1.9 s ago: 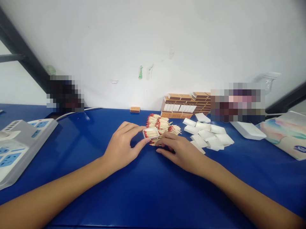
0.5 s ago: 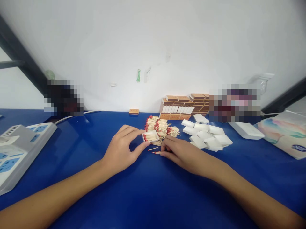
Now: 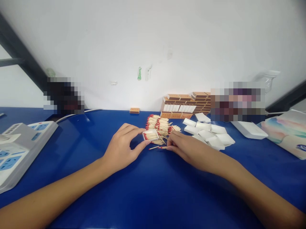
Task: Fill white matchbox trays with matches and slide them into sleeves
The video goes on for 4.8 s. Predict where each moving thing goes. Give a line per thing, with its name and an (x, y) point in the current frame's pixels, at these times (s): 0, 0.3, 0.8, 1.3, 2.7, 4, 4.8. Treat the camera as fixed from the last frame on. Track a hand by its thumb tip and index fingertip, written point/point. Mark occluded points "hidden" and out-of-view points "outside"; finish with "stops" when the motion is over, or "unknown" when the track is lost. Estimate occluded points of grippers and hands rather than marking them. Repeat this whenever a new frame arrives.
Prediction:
white matchbox tray: (151, 135) (152, 137) (159, 149) (156, 149) (157, 147) (157, 147) (154, 140)
small bunch of red-tipped matches: (163, 148) (169, 138) (160, 144) (158, 146) (157, 145) (157, 147) hidden
left hand: (150, 141)/(148, 131) (151, 144)/(149, 134) (156, 155)/(156, 142) (157, 157)/(157, 144) (155, 154)/(157, 140) (155, 155)/(157, 140) (153, 146)/(152, 134)
right hand: (168, 146)/(171, 150) (173, 137)/(176, 141) (167, 143)/(169, 147) (161, 150)/(162, 151) (164, 147)/(163, 149) (164, 149)/(162, 151) (172, 132)/(172, 134)

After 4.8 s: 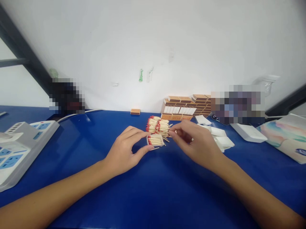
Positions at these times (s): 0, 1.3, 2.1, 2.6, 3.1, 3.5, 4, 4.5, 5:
white matchbox tray: (155, 141) (147, 132) (149, 135) (149, 136) (149, 135) (149, 132) (154, 138) (152, 136) (150, 135)
orange matchbox sleeve: hidden hidden hidden hidden hidden (171, 125) (165, 130) (167, 131) (168, 130)
left hand: (153, 147)/(153, 135) (145, 137)/(145, 126) (145, 142)/(147, 130) (145, 143)/(147, 130) (145, 142)/(146, 129) (145, 140)/(143, 127) (149, 147)/(149, 133) (148, 145)/(147, 131) (147, 143)/(145, 130)
right hand: (173, 133)/(172, 135) (195, 130)/(200, 133) (195, 128)/(199, 132) (212, 97)/(218, 99) unknown

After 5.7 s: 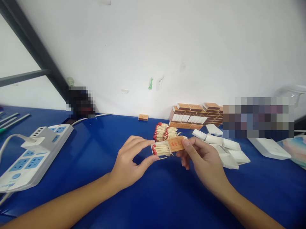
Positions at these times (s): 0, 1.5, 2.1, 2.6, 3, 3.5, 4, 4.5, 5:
white matchbox tray: (161, 148) (163, 170) hidden hidden hidden hidden hidden hidden hidden
orange matchbox sleeve: (177, 144) (166, 168) (168, 164) (166, 160) (162, 154) (160, 149) (150, 126) (155, 120) (151, 117)
left hand: (157, 157)/(156, 143) (165, 187)/(166, 155) (165, 180)/(160, 160) (163, 170)/(160, 155) (159, 163)/(158, 150) (157, 158)/(155, 146) (149, 132)/(147, 125) (153, 124)/(151, 118) (148, 120)/(149, 114)
right hand: (183, 140)/(183, 153) (169, 165)/(158, 155) (168, 165)/(159, 152) (169, 160)/(161, 149) (173, 155)/(167, 156) (169, 158)/(168, 163) (168, 163)/(168, 162) (171, 161)/(172, 160) (172, 159)/(172, 159)

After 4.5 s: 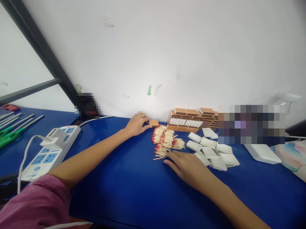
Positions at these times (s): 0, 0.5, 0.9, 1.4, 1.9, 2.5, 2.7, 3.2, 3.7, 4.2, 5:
left hand: (151, 126)/(150, 121) (148, 123)/(148, 117) (147, 122)/(145, 119) (154, 122)/(152, 118) (162, 120)/(166, 121) (162, 121)/(166, 123) (162, 121)/(167, 123) (163, 122)/(163, 125) (158, 122)/(162, 124) (158, 124)/(162, 125) (152, 122)/(155, 121)

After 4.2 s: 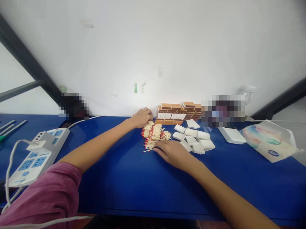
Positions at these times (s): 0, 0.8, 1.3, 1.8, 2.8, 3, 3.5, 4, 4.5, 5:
left hand: (147, 120)/(151, 121) (142, 119)/(144, 118) (143, 119)/(142, 117) (139, 120)/(137, 118) (148, 120)/(144, 118) (148, 120)/(145, 118) (146, 120)/(143, 118) (131, 129)/(132, 128) (132, 130)/(133, 128) (133, 133)/(135, 131)
right hand: (155, 149)/(156, 149) (156, 147)/(157, 148) (157, 134)/(158, 134) (151, 124)/(152, 119) (152, 124)/(155, 121) (151, 123)/(155, 120) (160, 121)/(159, 120) (204, 109)/(211, 110) (198, 113)/(206, 116) (186, 125)/(195, 126)

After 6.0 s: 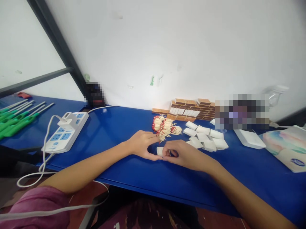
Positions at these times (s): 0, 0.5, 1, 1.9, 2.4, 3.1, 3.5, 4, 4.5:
white matchbox tray: (162, 151) (164, 153) (165, 152) (163, 146) stops
small bunch of red-tipped matches: (176, 130) (176, 131) (175, 131) (176, 133) (171, 138) (164, 147) (163, 147) (163, 147) (162, 149)
left hand: (161, 159)/(159, 143) (160, 156)/(164, 142) (161, 155)/(162, 147) (160, 152)/(160, 142) stops
right hand: (165, 157)/(166, 159) (176, 132)/(180, 130) (175, 132)/(177, 131) (177, 133)/(179, 137) (172, 139)/(174, 142) (171, 147)/(171, 146) (169, 147)/(167, 149) (166, 147)/(166, 149) (165, 148)/(166, 150)

